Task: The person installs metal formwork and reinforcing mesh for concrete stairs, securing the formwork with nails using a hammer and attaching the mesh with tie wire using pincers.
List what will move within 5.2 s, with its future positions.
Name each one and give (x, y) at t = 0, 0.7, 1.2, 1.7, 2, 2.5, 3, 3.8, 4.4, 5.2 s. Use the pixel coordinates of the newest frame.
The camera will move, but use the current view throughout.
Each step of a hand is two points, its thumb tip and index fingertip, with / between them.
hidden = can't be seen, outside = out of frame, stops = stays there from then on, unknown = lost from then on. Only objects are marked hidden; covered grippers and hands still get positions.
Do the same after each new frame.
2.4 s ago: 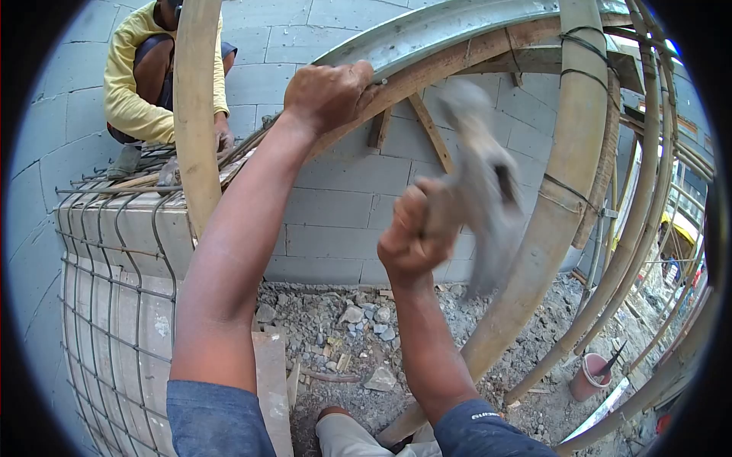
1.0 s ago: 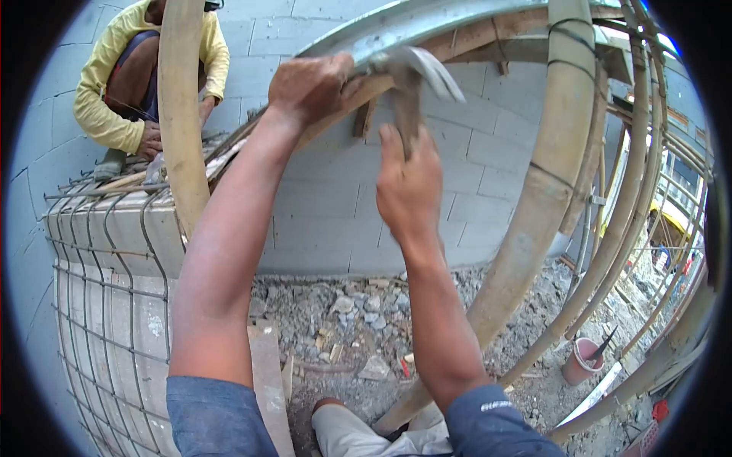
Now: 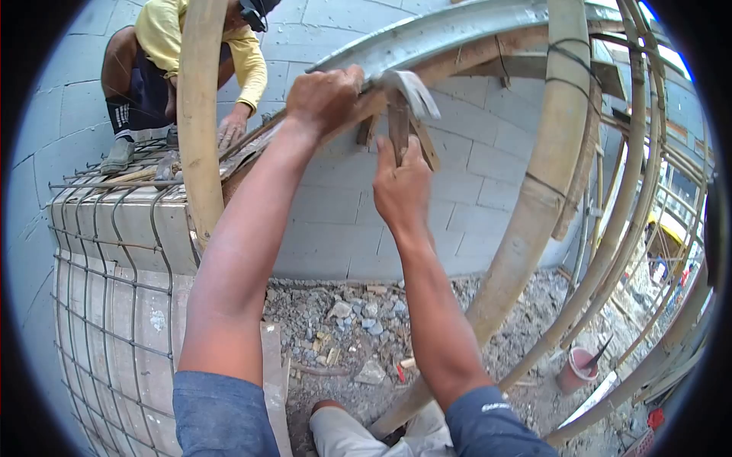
left hand: (374, 91)/(348, 85) (377, 91)/(340, 81) (382, 95)/(341, 87) (354, 101)/(315, 98) (340, 105)/(305, 105) (364, 94)/(330, 91) (365, 98)/(330, 86) (407, 392)/(429, 379) unknown

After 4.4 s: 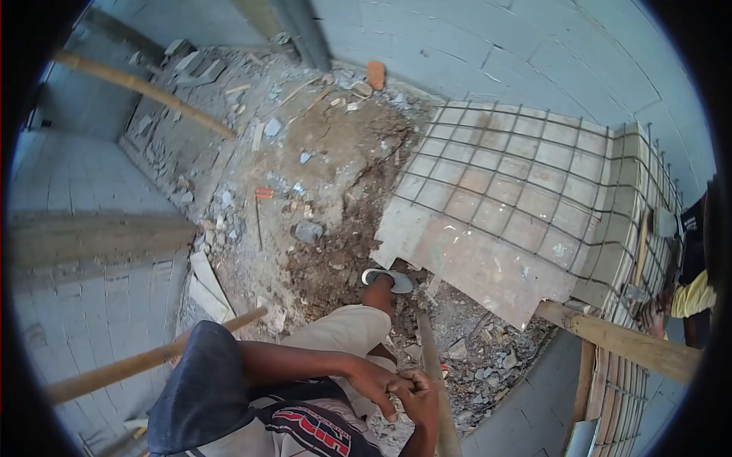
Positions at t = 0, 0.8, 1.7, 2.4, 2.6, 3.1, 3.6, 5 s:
handful of nails: hidden hidden hidden (149, 195) (134, 240) (120, 307) hidden (105, 336)
left hand: (391, 417)/(402, 407) (297, 351)/(319, 334) (137, 167)/(158, 163) (138, 182)/(153, 182) (121, 229)/(137, 229) (108, 300)/(121, 291) (99, 332)/(104, 322) (96, 330)/(104, 327)
right hand: (394, 381)/(397, 378) (291, 309)/(301, 313) (150, 174)/(158, 171) (131, 212)/(141, 202) (131, 252)/(140, 242) (117, 311)/(123, 305) (104, 332)/(111, 329) (110, 341)/(111, 333)

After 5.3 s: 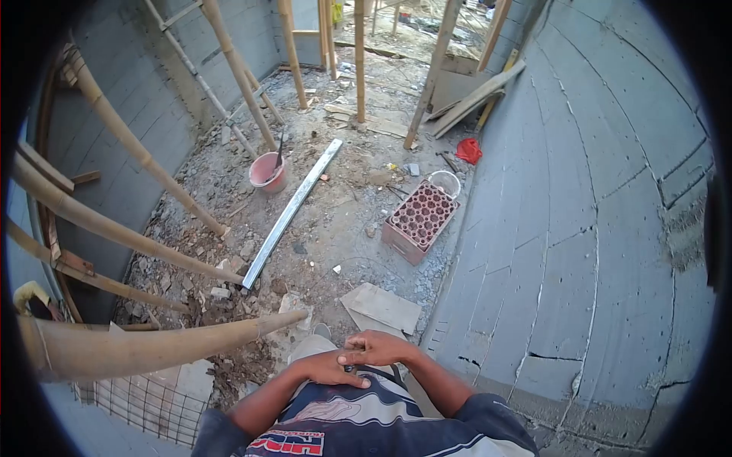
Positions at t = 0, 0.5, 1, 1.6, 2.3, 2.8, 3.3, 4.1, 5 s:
claw hammer: hidden hidden hidden hidden hidden (67, 188) (346, 318) (228, 369) (150, 294)
handful of nails: (349, 368) hidden hidden (309, 371) hidden hidden hidden (194, 432) hidden
left hand: (370, 384)/(365, 369) (345, 371)/(351, 368) (345, 374)/(346, 360) (310, 355)/(329, 354) (248, 371)/(262, 372) (270, 381)/(281, 380) (244, 432)/(256, 429) (184, 421)/(191, 422) (123, 339)/(129, 344)
right hand: (344, 359)/(354, 356) (337, 345)/(339, 349) (314, 362)/(324, 359) (275, 291)/(284, 288) (37, 143)/(47, 130) (57, 176)/(59, 184) (340, 318)/(339, 321) (237, 380)/(242, 383) (141, 295)/(150, 294)

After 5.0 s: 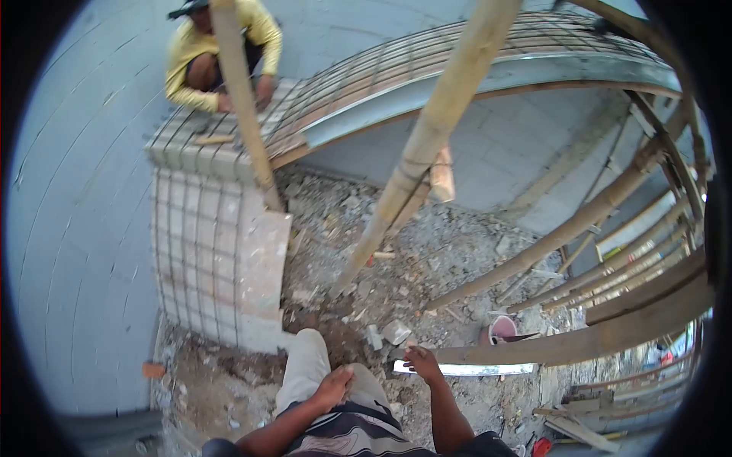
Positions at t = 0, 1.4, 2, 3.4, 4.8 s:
strand of thin tie wire: hidden (482, 6) hidden (352, 94) (336, 96)
left hand: (349, 367)/(351, 382) (485, 0)/(482, 4) (363, 83)/(366, 95) (313, 137)/(310, 124) (313, 107)/(312, 105)
right hand: (407, 349)/(406, 350) (463, 35)/(517, 26) (393, 80)/(438, 57) (374, 61)/(377, 61) (362, 75)/(363, 78)

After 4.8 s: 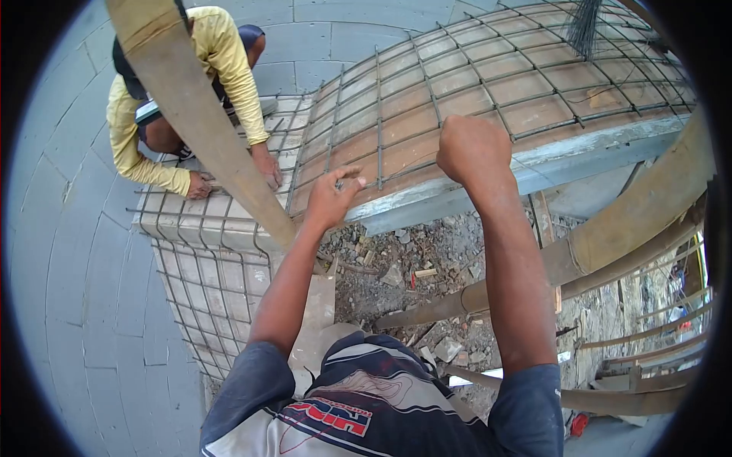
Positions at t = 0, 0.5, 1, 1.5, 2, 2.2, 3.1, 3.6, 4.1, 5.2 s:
handful of nails: (339, 186) (347, 177) (350, 194) hidden hidden hidden (353, 295) (294, 292) (326, 319) (322, 358)
strand of thin tie wire: (406, 169) (418, 142) (403, 138) (388, 156) hidden hidden (404, 237) (406, 124) (344, 240) (378, 259)
left hand: (366, 182)/(358, 170) (365, 175)/(362, 172) (372, 199)/(368, 202) (351, 204)/(348, 198) (355, 200)/(361, 198) (368, 200)/(372, 196) (376, 287)/(376, 288) (313, 285)/(312, 292) (356, 314)/(359, 317) (344, 350)/(347, 350)
right hand: (457, 145)/(455, 147) (458, 95)/(456, 96) (436, 132)/(431, 136) (411, 150)/(409, 150) (476, 225)/(477, 220) (445, 201)/(446, 196) (420, 221)/(400, 206) (456, 72)/(424, 71) (334, 192)/(311, 194) (381, 262)/(380, 235)

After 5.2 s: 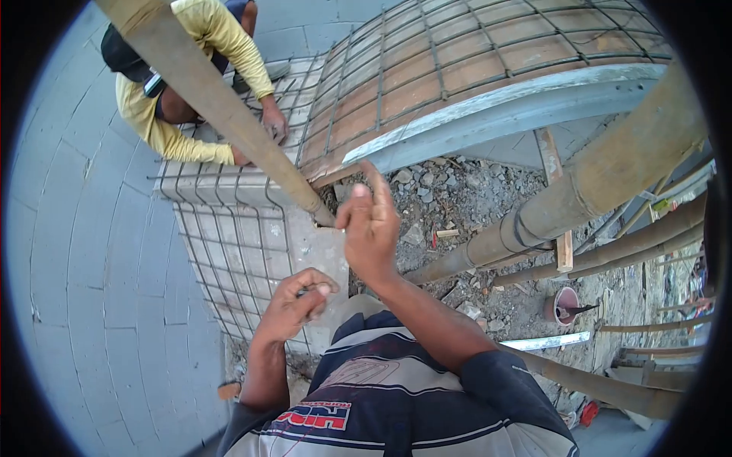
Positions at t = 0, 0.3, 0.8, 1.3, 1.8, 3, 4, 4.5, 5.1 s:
long galvanized metal formwork channel: (503, 112) (503, 112) (503, 112) (503, 112) (503, 112) (503, 112) (503, 112) (503, 112) (521, 103)
handful of nails: (303, 292) (324, 306) (313, 320) (314, 315) (323, 313) hidden hidden hidden hidden
strand of thin tie wire: (360, 189) (376, 208) (377, 187) (352, 219) (392, 148) (384, 141) (393, 151) (398, 160) (401, 165)
left hand: (325, 285)/(330, 287) (350, 302)/(354, 308) (339, 314)/(342, 318) (338, 310)/(341, 319) (343, 315)/(342, 316) (388, 116)/(383, 134) (358, 169)/(380, 192) (331, 181)/(365, 171) (348, 150)/(363, 141)
right hand: (359, 189)/(363, 165) (376, 221)/(380, 195) (375, 206)/(377, 182) (346, 239)/(353, 208) (378, 187)/(410, 168) (387, 158)/(382, 156) (402, 178)/(394, 174) (409, 201)/(403, 199) (410, 202)/(406, 200)

